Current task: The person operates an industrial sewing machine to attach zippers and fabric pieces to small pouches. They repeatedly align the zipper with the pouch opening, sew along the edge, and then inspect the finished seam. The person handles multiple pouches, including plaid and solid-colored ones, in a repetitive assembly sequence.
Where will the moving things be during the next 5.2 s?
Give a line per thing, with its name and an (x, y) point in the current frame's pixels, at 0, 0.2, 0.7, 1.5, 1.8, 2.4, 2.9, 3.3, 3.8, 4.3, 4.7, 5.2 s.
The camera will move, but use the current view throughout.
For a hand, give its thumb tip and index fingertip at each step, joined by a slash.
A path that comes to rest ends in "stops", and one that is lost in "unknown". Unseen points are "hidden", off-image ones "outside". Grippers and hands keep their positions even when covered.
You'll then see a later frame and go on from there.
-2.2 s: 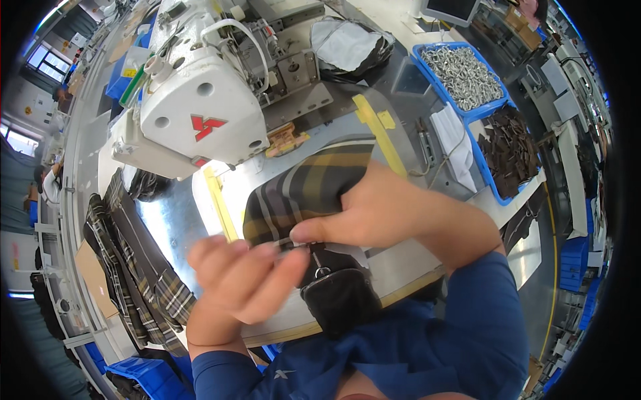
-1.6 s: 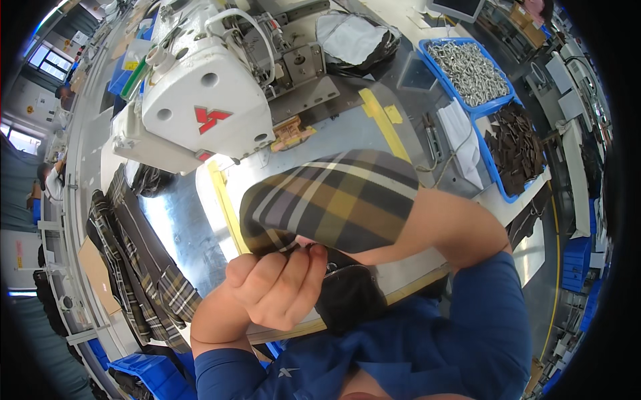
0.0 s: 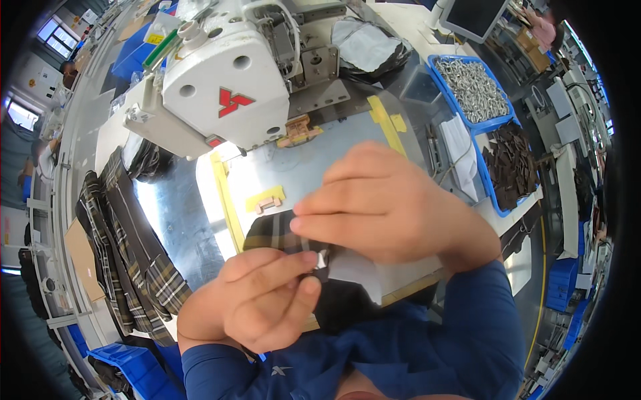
black zippered panel with plaid fabric: (316, 255) (310, 256) (302, 251) (307, 254) (311, 253) (319, 247) (321, 257) (321, 251) (324, 231) (332, 228) (330, 220) (326, 216)
left hand: (302, 279)/(311, 285) (296, 278)/(298, 272) (308, 299)/(287, 283) (286, 267)/(293, 270) (297, 267)/(295, 265) (318, 238)/(307, 203) (317, 230)/(321, 214) (323, 217)/(323, 201) (306, 158)/(304, 154) (318, 208)/(281, 163) (324, 217)/(301, 157) (325, 230)/(307, 162)
right hand: (339, 240)/(324, 233) (343, 255)/(318, 244) (338, 263)/(329, 248) (342, 272)/(329, 263) (341, 270)/(329, 261) (323, 220)/(325, 208) (326, 236)/(321, 218) (326, 212)/(324, 200) (320, 159)/(312, 158) (319, 154)/(340, 154) (316, 152)/(335, 151) (320, 186)/(318, 162)

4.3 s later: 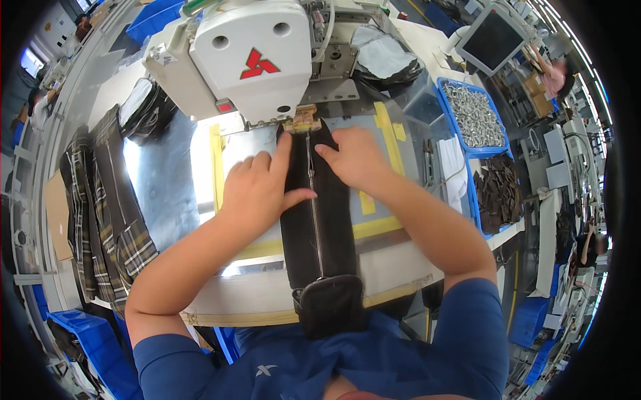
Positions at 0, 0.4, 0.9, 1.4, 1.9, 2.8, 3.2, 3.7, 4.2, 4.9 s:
black zippered panel with plaid fabric: (317, 222) (317, 213) (316, 207) (319, 210) (318, 207) (316, 207) (316, 210) (319, 207) stops
small dark brown tab: hidden hidden hidden hidden hidden hidden (474, 181) (372, 139) (344, 142) (305, 148)
left hand: (307, 200)/(278, 149) (312, 208)/(300, 145) (311, 222)/(305, 152) (310, 223)/(305, 160) (309, 223)/(305, 155) (299, 216)/(295, 151) (298, 216)/(297, 152) (311, 214)/(306, 156) (314, 216)/(313, 170) (314, 205)/(305, 159)
right hand: (317, 147)/(338, 151) (315, 144)/(334, 147) (315, 177)/(316, 152) (308, 189)/(312, 156) (311, 190)/(312, 156) (472, 184)/(479, 176) (474, 189)/(478, 186) (381, 133)/(381, 133) (329, 159)/(320, 149) (320, 161)/(312, 147)

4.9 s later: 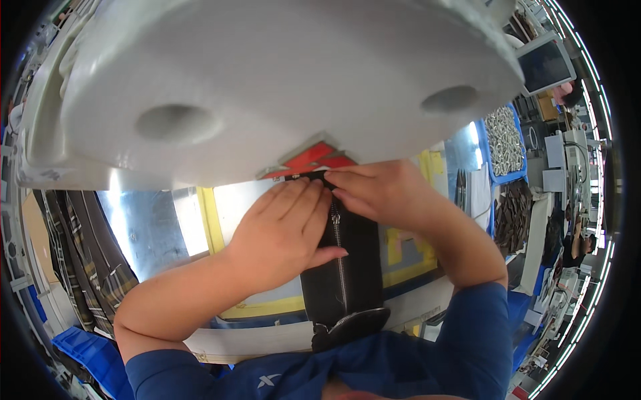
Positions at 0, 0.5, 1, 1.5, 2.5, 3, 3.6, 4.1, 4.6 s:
black zippered panel with plaid fabric: (340, 255) (340, 257) (321, 260) (316, 263) (319, 262) (332, 250) (332, 246) (340, 253) (339, 256)
silver metal ring: hidden hidden hidden hidden hidden hidden (494, 115) (331, 179) (328, 184)
left hand: (334, 252)/(326, 198) (327, 249)/(319, 187) (319, 249)/(300, 184) (314, 251)/(292, 190) (312, 248)/(296, 183) (317, 250)/(309, 185) (322, 251)/(318, 196) (329, 251)/(327, 201) (327, 249)/(326, 192)
right hand: (343, 196)/(335, 180) (347, 201)/(340, 188) (323, 200)/(327, 192) (318, 197)/(311, 185) (321, 201)/(312, 181) (414, 156)/(408, 143) (489, 122)/(489, 120) (347, 184)/(341, 180) (346, 189)/(337, 181)

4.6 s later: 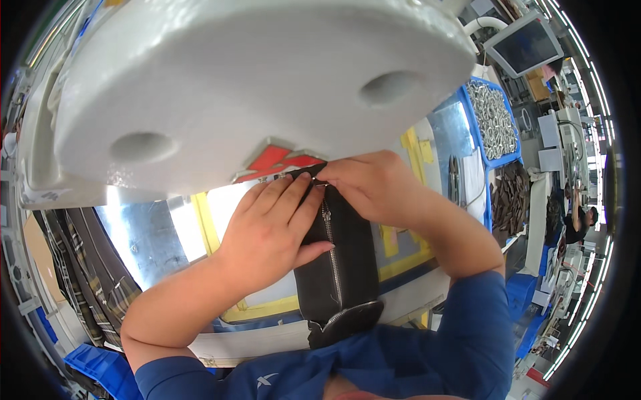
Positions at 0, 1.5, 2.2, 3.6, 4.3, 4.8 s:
black zippered panel with plaid fabric: (335, 252) (335, 248) (331, 247) (313, 257) (315, 261) (315, 262)
left hand: (324, 246)/(317, 189) (324, 245)/(317, 181) (315, 240)/(306, 178) (311, 235)/(284, 175) (318, 256)/(280, 175) (311, 248)/(283, 175)
right hand: (336, 185)/(327, 178) (337, 187)/(329, 168) (331, 184)/(323, 170) (305, 222)/(304, 171) stops

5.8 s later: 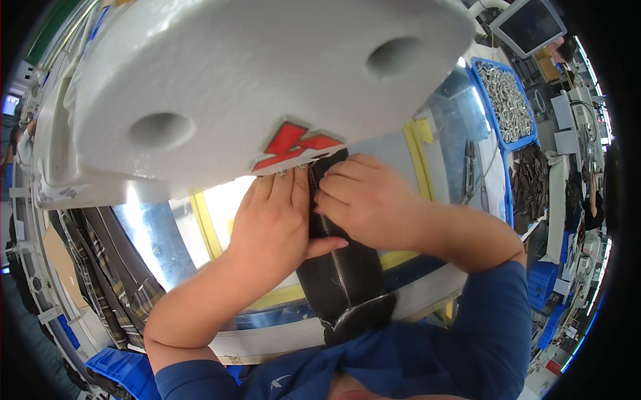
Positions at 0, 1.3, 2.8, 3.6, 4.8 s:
black zippered panel with plaid fabric: (337, 253) (329, 239) (335, 257) stops
small pouch piece with gray lining: hidden (101, 133) (327, 265) (317, 250) (324, 253)
left hand: (330, 239)/(299, 165) (106, 157)/(102, 147) (299, 208)/(283, 180) (287, 222)/(289, 204) (289, 218)/(288, 214)
right hand: (332, 221)/(333, 207) (325, 190)/(320, 161) (392, 277)/(387, 264) (325, 217)/(321, 203) (323, 213)/(321, 205)

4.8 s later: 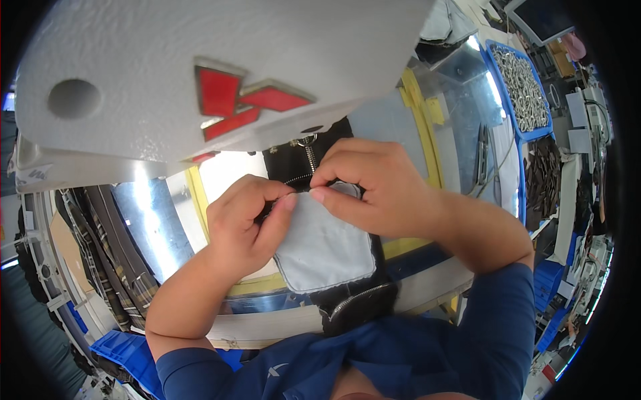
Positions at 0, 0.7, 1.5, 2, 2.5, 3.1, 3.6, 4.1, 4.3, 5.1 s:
small pouch piece with gray lining: (322, 238) (322, 240) (317, 223) (314, 187) (300, 188) (298, 184) (315, 179) (322, 178) stops
left hand: (287, 200)/(286, 195) (294, 198)/(293, 193) (283, 174)/(276, 171) (265, 147)/(260, 131) (261, 137)/(254, 124) (264, 137)/(254, 122) (269, 143)/(263, 125) (270, 150)/(265, 136) (273, 151)/(267, 135) (262, 156)/(258, 139)
right hand: (323, 194)/(321, 186) (321, 198)/(323, 188) (318, 170)/(322, 164) (317, 127)/(328, 125) (309, 123)/(321, 121) (314, 124)/(318, 119) (325, 114)/(341, 116) stops

